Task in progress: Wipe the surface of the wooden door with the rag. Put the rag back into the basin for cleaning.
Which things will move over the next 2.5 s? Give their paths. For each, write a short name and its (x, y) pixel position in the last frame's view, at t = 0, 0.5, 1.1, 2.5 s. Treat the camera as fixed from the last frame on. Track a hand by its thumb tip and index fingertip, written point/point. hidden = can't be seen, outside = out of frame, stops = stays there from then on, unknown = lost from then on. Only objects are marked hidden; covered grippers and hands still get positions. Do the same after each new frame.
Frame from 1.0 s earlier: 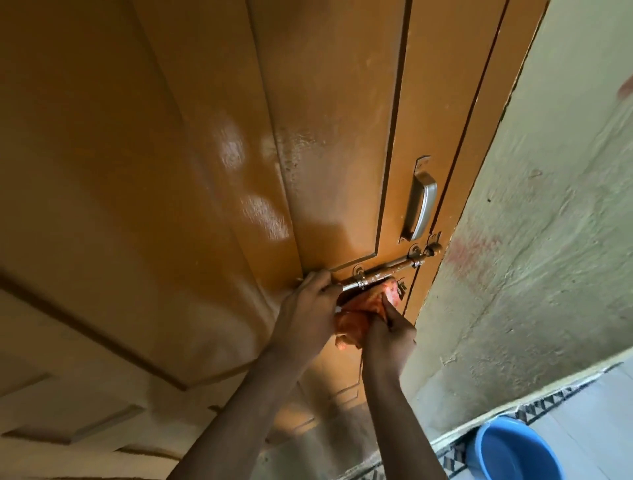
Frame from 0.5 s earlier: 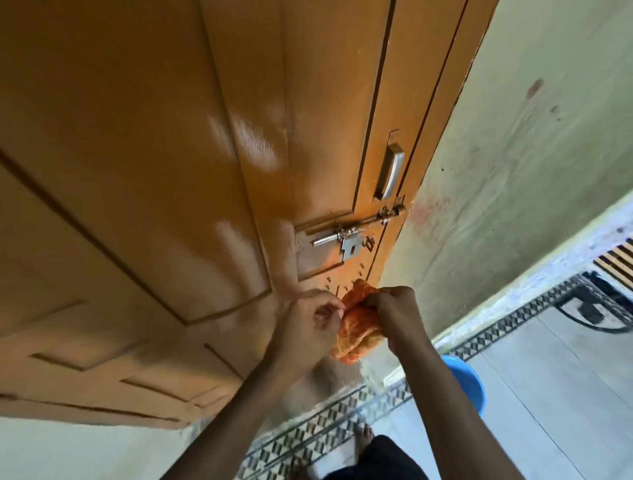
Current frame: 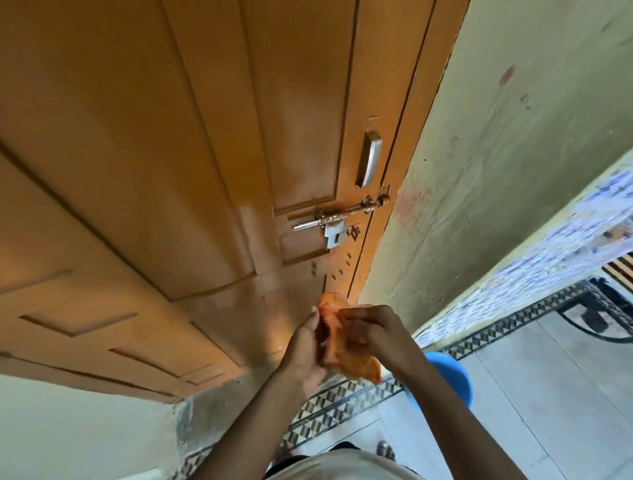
orange patterned rag: (344, 341) (421, 352) (497, 392) (441, 379)
left hand: (316, 307)/(345, 317) (405, 340)/(398, 325) (480, 389)/(466, 373) (438, 387)/(437, 384)
right hand: (348, 327)/(329, 320) (446, 322)/(435, 333) (519, 384)/(515, 370) (447, 376)/(445, 375)

